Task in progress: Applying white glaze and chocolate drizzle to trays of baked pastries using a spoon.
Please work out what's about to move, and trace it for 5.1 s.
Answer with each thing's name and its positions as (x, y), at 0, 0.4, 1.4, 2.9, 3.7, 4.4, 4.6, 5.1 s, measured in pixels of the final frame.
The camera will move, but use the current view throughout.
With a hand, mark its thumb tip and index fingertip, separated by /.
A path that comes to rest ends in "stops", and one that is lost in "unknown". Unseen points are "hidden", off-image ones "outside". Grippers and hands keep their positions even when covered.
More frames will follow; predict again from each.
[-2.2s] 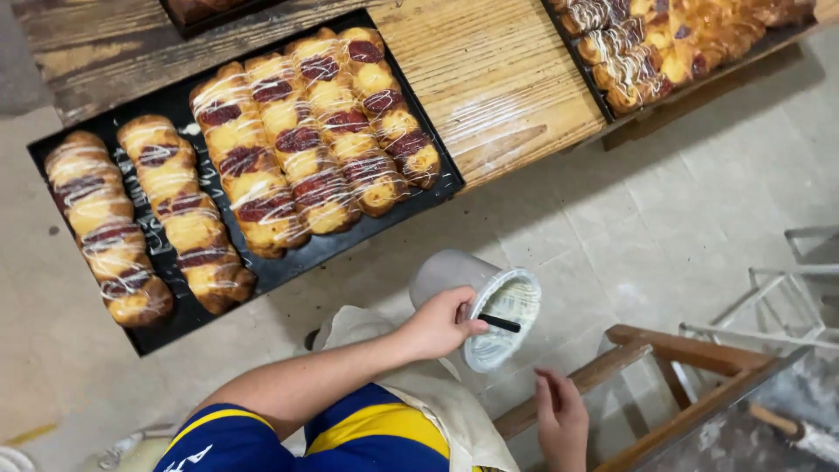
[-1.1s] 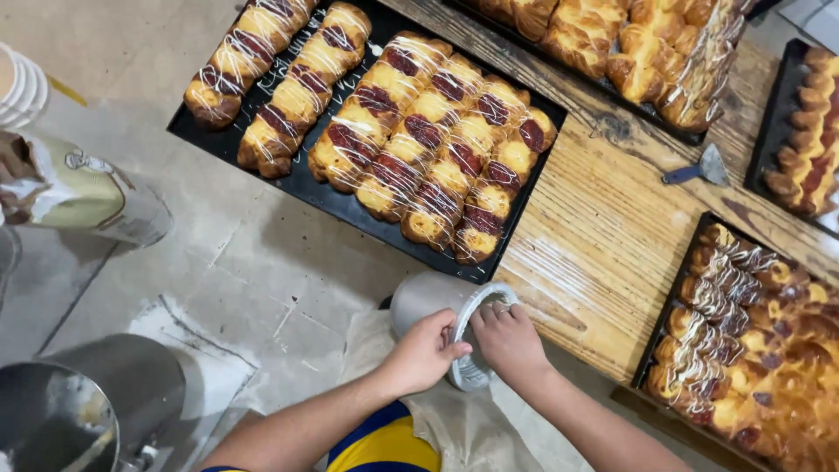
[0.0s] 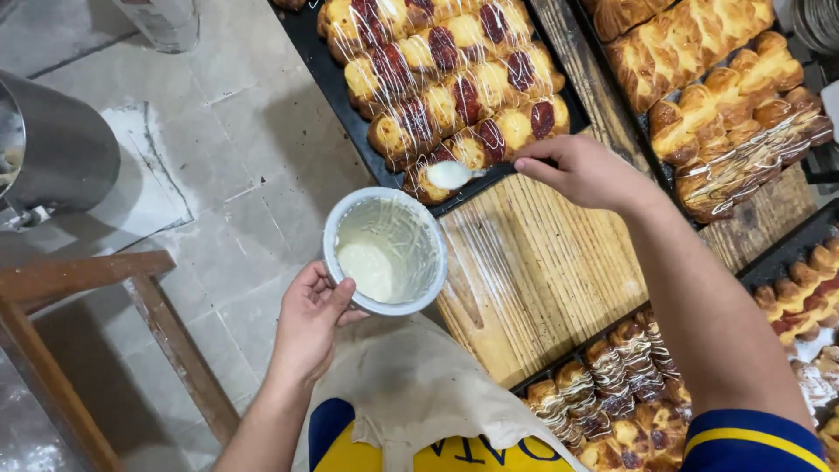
metal pot of white glaze: (384, 252) (363, 253) (358, 250) (402, 322) outside outside outside outside
black-handled glaze spoon: (482, 172) (496, 153) (562, 120) (393, 334) outside outside outside outside
left hand: (351, 276)/(347, 276) (333, 274)/(326, 271) (339, 260)/(334, 256) (392, 357)/(383, 348) outside outside outside outside
right hand: (518, 166)/(510, 169) (526, 134)/(527, 142) (598, 97)/(601, 102) (413, 356)/(415, 357) outside unknown

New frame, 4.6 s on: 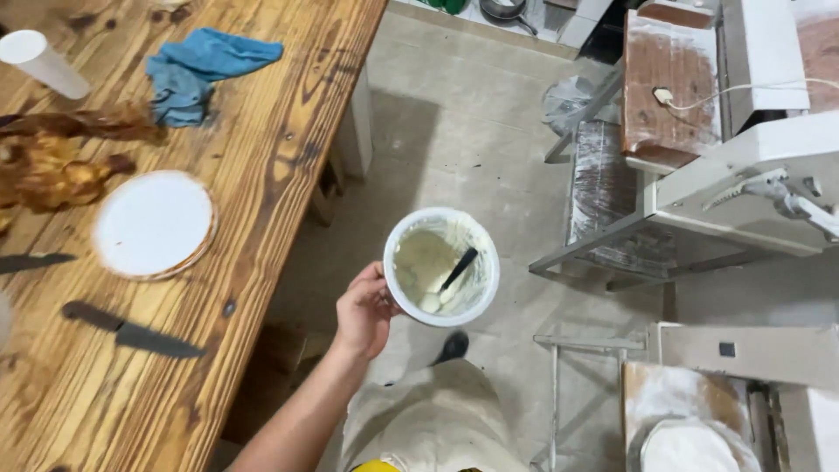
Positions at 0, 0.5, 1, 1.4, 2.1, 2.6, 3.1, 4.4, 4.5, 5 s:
metal pot of white glaze: (440, 266) (447, 72) outside outside outside outside outside outside stops
black-handled glaze spoon: (452, 277) (470, 73) outside outside outside outside outside outside stops
left hand: (384, 284)/(392, 282) (410, 85)/(417, 83) outside outside outside outside outside outside outside outside

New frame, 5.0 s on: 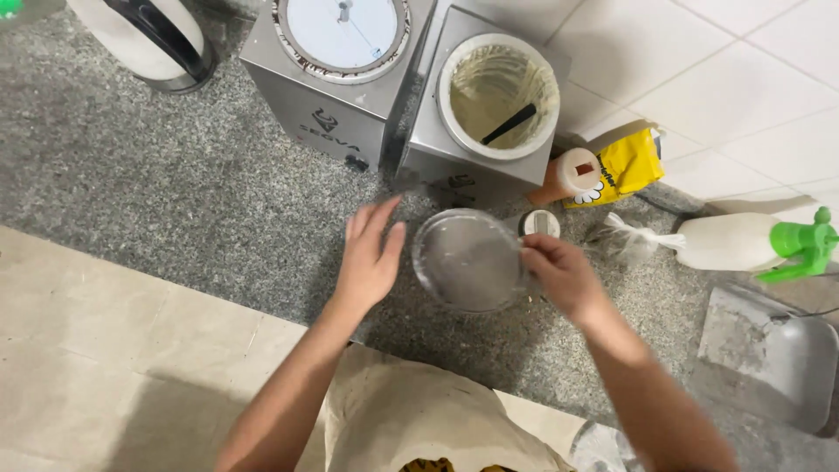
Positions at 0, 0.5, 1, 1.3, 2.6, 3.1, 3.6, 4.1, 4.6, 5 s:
plain round metal lid: (469, 261) (621, 146) (497, 95) (491, 97) hidden (495, 108) stops
metal pot of dark chocolate: (342, 29) (342, 29) (342, 29) (342, 29) (342, 29) (342, 29) (342, 29) (368, 43) (348, 34) (343, 34)
left hand: (401, 227)/(400, 198) (478, 153)/(431, 102) (403, 250)/(381, 214) (330, 329)/(322, 312) unknown
right hand: (522, 254)/(513, 250) (692, 125)/(676, 136) (525, 117)/(521, 116) (497, 157)/(499, 149) (312, 350)/(323, 352) (327, 243)/(332, 223) (362, 136)/(373, 120) (357, 97)/(359, 104) (360, 108)/(354, 101) (360, 115)/(353, 106)

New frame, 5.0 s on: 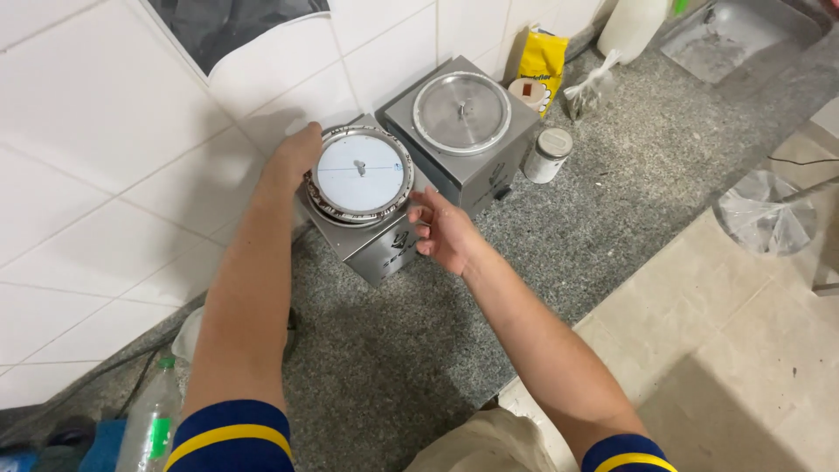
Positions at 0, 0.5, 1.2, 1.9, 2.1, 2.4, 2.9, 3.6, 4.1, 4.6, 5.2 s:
metal pot of dark chocolate: (361, 176) (351, 158) (409, 279) (446, 349) (439, 360) (406, 384) (371, 423) (377, 401) (412, 406) (582, 377) (774, 325)
chocolate-stained lid with pale blue top: (361, 170) (368, 148) (413, 286) (468, 327) (542, 321) (556, 329) (481, 322) (462, 326) (462, 320) (462, 320) hidden
chocolate-covered spoon: hidden hidden hidden hidden hidden (400, 372) (363, 406) (368, 391) (388, 386) hidden hidden
left hand: (317, 119)/(308, 143) (316, 57)/(329, 107) (339, 232)/(371, 264) (383, 319)/(406, 345) (368, 336)/(400, 354) (334, 378)/(367, 393) (291, 442)/(322, 451) (298, 424)/(330, 429) (344, 420)/(364, 429) (532, 369)/(539, 385) (743, 268)/(735, 284)
right hand: (428, 189)/(409, 197) (508, 302)/(492, 292) (419, 265)/(444, 264) (478, 313)/(486, 325) (516, 313)/(514, 332) (528, 326)/(520, 335) (474, 321)/(471, 318) (475, 374)/(470, 354) (496, 381)/(492, 375) outside outside

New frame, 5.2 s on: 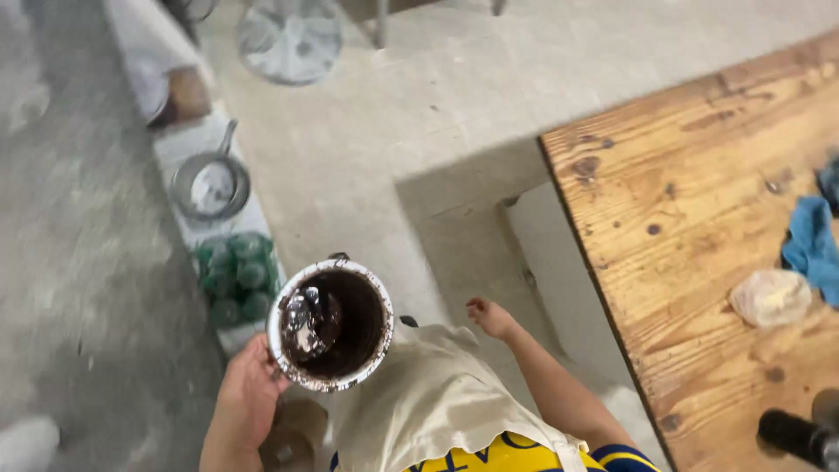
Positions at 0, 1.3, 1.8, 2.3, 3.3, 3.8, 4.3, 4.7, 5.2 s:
metal pot of dark chocolate: (330, 324) outside outside outside outside outside outside outside outside
left hand: (260, 346)/(278, 350) outside outside outside outside outside outside outside outside
right hand: (472, 308)/(468, 308) (594, 36)/(586, 45) (541, 98)/(529, 106) outside/(751, 7) outside/(831, 13) outside outside outside outside

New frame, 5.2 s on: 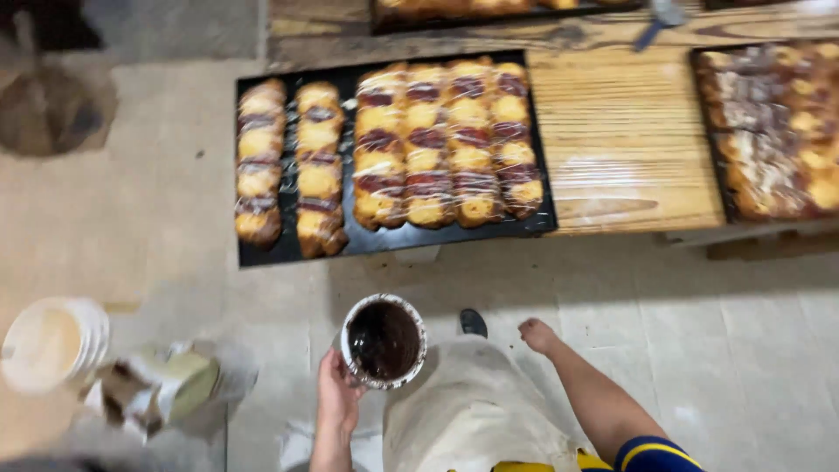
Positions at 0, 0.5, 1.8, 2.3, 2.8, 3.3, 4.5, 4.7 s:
metal pot of dark chocolate: (383, 341) (388, 316) (441, 340) (425, 360) (436, 368) (431, 370) (380, 382) (345, 383)
left hand: (332, 350)/(352, 348) (335, 312)/(352, 320) (370, 337)/(395, 341) (353, 353)/(384, 356) (371, 355)/(398, 356) (404, 366)/(406, 358) (380, 412)/(373, 401) (345, 413)/(338, 405)
right hand: (516, 324)/(515, 331) (480, 335)/(471, 336) (500, 336)/(478, 354) (518, 372)/(515, 355) (440, 352)/(440, 352) (439, 362)/(438, 357) (413, 382)/(401, 375) (382, 379)/(372, 371)

